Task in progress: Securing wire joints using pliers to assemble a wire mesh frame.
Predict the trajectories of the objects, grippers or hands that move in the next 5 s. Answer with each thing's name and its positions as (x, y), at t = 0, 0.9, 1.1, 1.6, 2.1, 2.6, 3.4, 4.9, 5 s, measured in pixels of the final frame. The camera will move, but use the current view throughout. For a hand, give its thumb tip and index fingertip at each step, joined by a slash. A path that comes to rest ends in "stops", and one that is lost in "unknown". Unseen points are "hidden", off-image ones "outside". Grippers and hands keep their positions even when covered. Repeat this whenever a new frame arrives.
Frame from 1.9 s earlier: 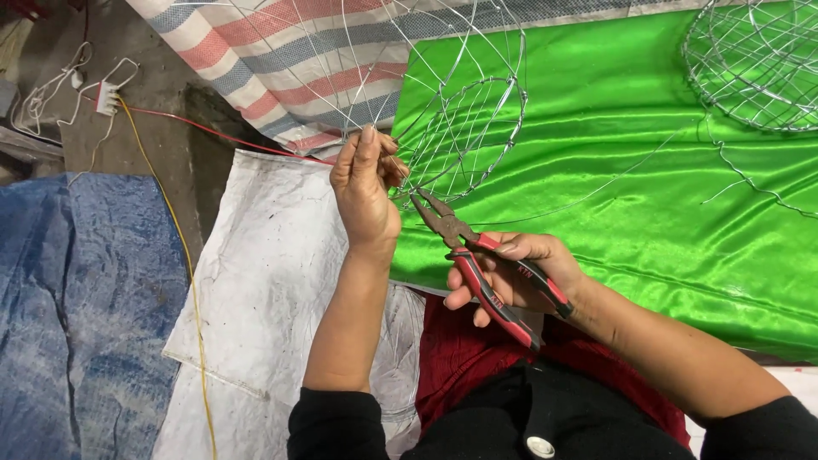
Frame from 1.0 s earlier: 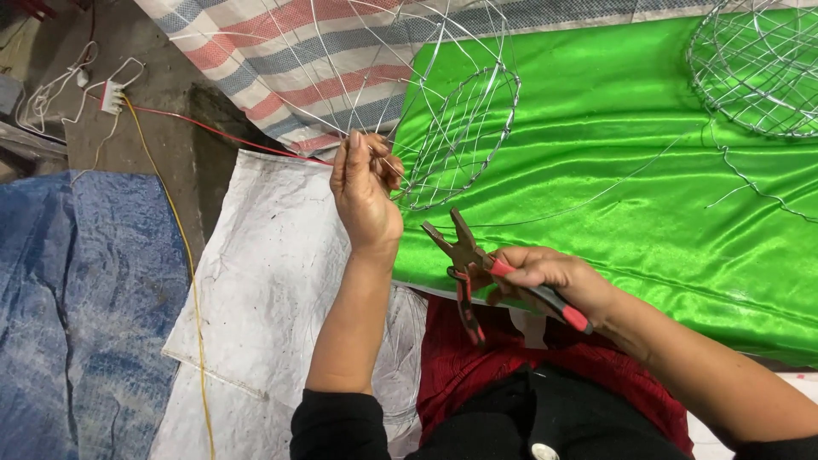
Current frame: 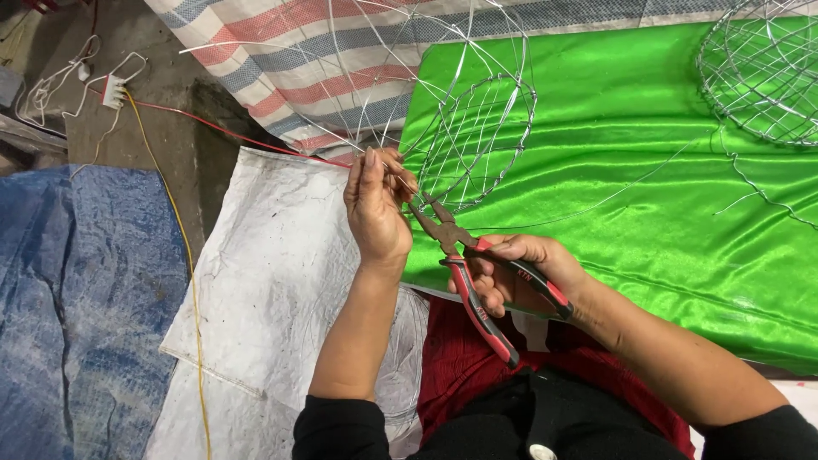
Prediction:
red and black pliers: (469, 256) (470, 254) (470, 253) (466, 256) (473, 258) (471, 256) (514, 268) (508, 214) (506, 212)
unfinished wire mesh frame: (458, 100) (470, 101) (470, 99) (470, 96) (483, 102) (481, 101) (484, 80) (485, 72) (484, 71)
left hand: (367, 155)/(392, 171) (378, 141)/(400, 158) (376, 141)/(397, 160) (374, 141)/(399, 156) (389, 148)/(413, 166) (388, 142)/(410, 160) (392, 95)/(417, 120) (424, 82)/(447, 102) (424, 84)/(447, 104)
right hand: (499, 255)/(490, 270) (495, 248)/(488, 267) (495, 249)/(488, 268) (487, 251)/(480, 271) (498, 250)/(489, 276) (491, 248)/(484, 272) (541, 269)/(531, 288) (502, 242)/(513, 239) (504, 239)/(511, 236)

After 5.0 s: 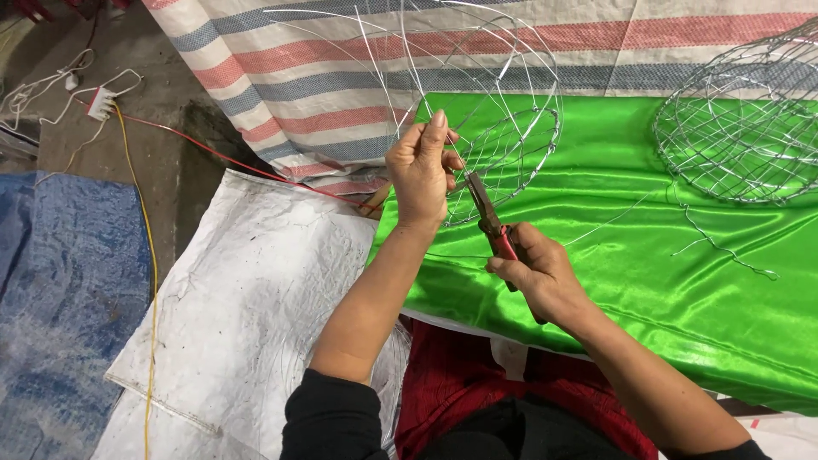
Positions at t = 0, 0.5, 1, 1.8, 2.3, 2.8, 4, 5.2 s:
red and black pliers: (497, 238) (499, 242) (501, 244) (506, 250) (501, 245) (502, 246) (518, 256) (507, 244)
unfinished wire mesh frame: (487, 112) (490, 112) (486, 112) (484, 110) (483, 110) (477, 110) (492, 110) (503, 114)
right hand: (494, 262)/(501, 260) (499, 267)/(501, 264) (497, 267)/(500, 266) (502, 270)/(504, 272) (497, 266)/(503, 265) (499, 269)/(507, 270) (512, 277)/(514, 276) (503, 261)/(509, 265)

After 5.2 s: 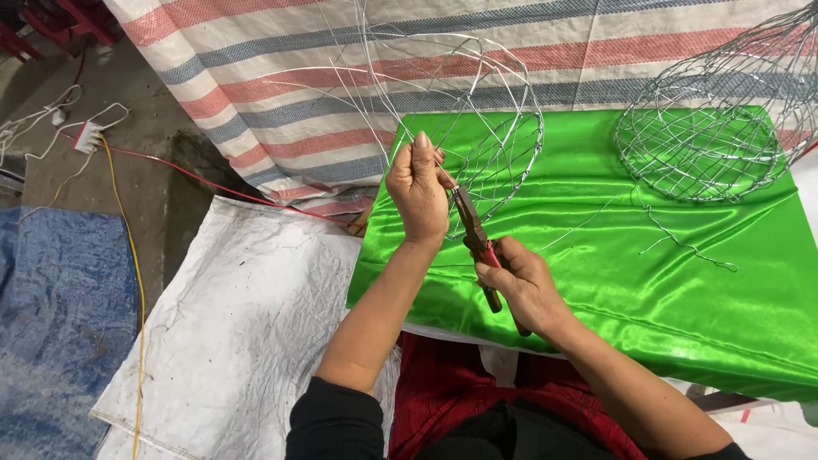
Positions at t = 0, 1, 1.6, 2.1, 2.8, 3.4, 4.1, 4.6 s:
left hand: (417, 138)/(436, 162) (429, 139)/(450, 158) stops
right hand: (479, 267)/(486, 271) (481, 263)/(493, 271) (486, 277)/(496, 286) (488, 260)/(493, 268) (491, 259)/(499, 267) (492, 260)/(500, 269) (481, 257)/(490, 265) (483, 264)/(491, 268)

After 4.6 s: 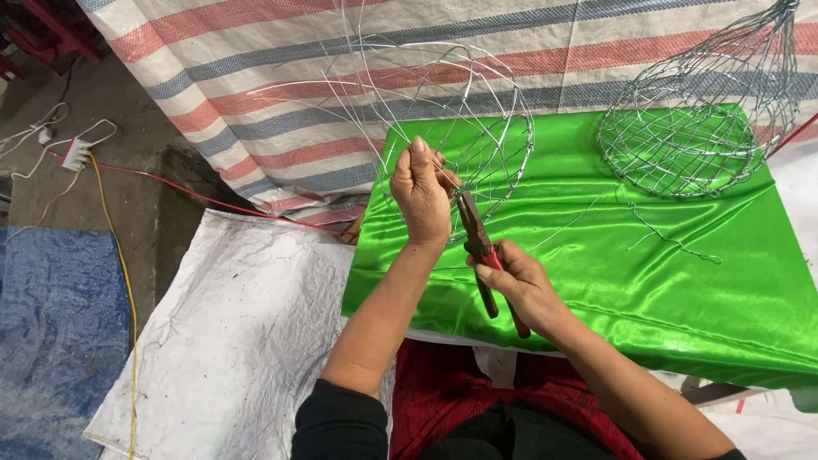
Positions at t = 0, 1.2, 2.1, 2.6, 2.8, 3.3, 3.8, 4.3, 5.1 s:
red and black pliers: (484, 254) (485, 248) (491, 251) (488, 229) (489, 229) (495, 230) (497, 229) (500, 228) (504, 236)
left hand: (415, 142)/(439, 162) (414, 142)/(437, 164) (413, 139)/(433, 162) (418, 130)/(438, 153) (421, 128)/(440, 153) stops
right hand: (473, 266)/(482, 270) (478, 260)/(489, 268) (484, 270)/(495, 271) (477, 247)/(488, 246) (479, 247)/(496, 248) (487, 248)/(504, 251) (490, 246)/(509, 251) (492, 244)/(511, 250) (502, 250)/(509, 252)

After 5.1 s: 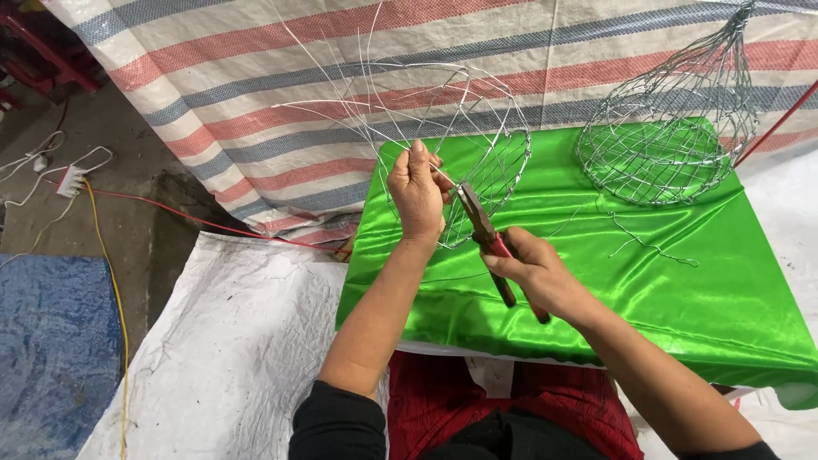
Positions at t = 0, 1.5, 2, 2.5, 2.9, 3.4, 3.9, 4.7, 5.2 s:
red and black pliers: (492, 244) (495, 239) (498, 236) (517, 255) (525, 260) (529, 266) (522, 267) (523, 268) (522, 275)
unfinished wire mesh frame: (456, 146) (458, 146) (458, 150) (461, 146) (473, 145) (483, 145) (484, 149) (494, 153) (494, 153)
left hand: (413, 140)/(434, 163) (423, 144)/(442, 166) (434, 146)/(450, 167) (434, 149)/(446, 165) (441, 157)/(448, 171) (452, 162)/(460, 175) (458, 165)/(464, 180) (466, 162)/(468, 186) (469, 156)/(472, 180)
right hand: (491, 257)/(497, 259) (488, 255)/(504, 260) (491, 250)/(503, 254) (509, 270)/(522, 276) (511, 268)/(522, 277) (521, 282)/(533, 285) (520, 272)/(530, 284) (515, 275)/(529, 285) (516, 301)/(523, 299)

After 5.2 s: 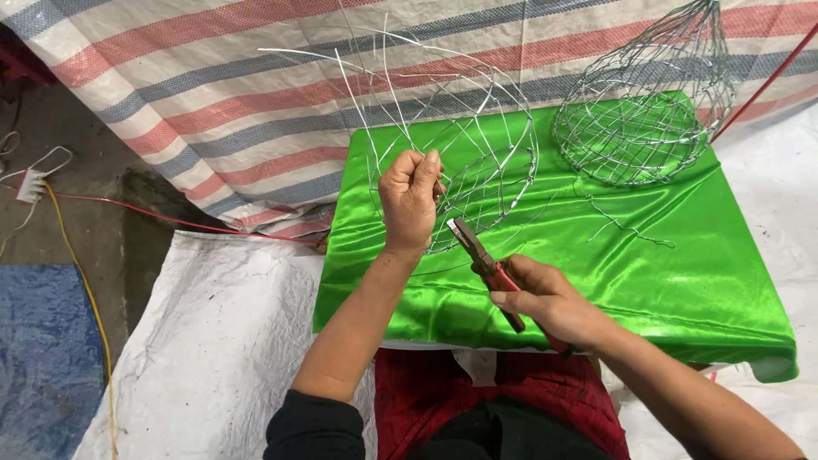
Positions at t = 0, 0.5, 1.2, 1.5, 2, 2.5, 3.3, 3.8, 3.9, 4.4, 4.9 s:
red and black pliers: (493, 273) (480, 247) (476, 245) (473, 244) (469, 242) (465, 241) (469, 244) (490, 270) (491, 274) (496, 282) (500, 282)
unfinished wire mesh frame: (459, 147) (450, 142) (448, 147) (449, 145) (446, 145) (445, 145) (447, 142) (447, 143) (450, 144) (472, 159) (482, 164)
left hand: (432, 151)/(437, 176) (429, 152)/(437, 173) (418, 150)/(430, 168) (414, 149)/(426, 167) (408, 148)/(420, 165) (405, 148)/(418, 165) (409, 149)/(426, 166) (403, 148)/(419, 158) (407, 150)/(424, 163) (431, 162)/(448, 182) (448, 165)/(456, 196)
right hand: (488, 301)/(495, 298) (469, 271)/(491, 270) (468, 263)/(486, 265) (464, 261)/(482, 264) (459, 258)/(478, 261) (454, 257)/(474, 260) (451, 259)/(480, 266) (481, 299)/(487, 287) (482, 302)/(493, 294) (497, 297)/(498, 302) (505, 285)/(512, 300)

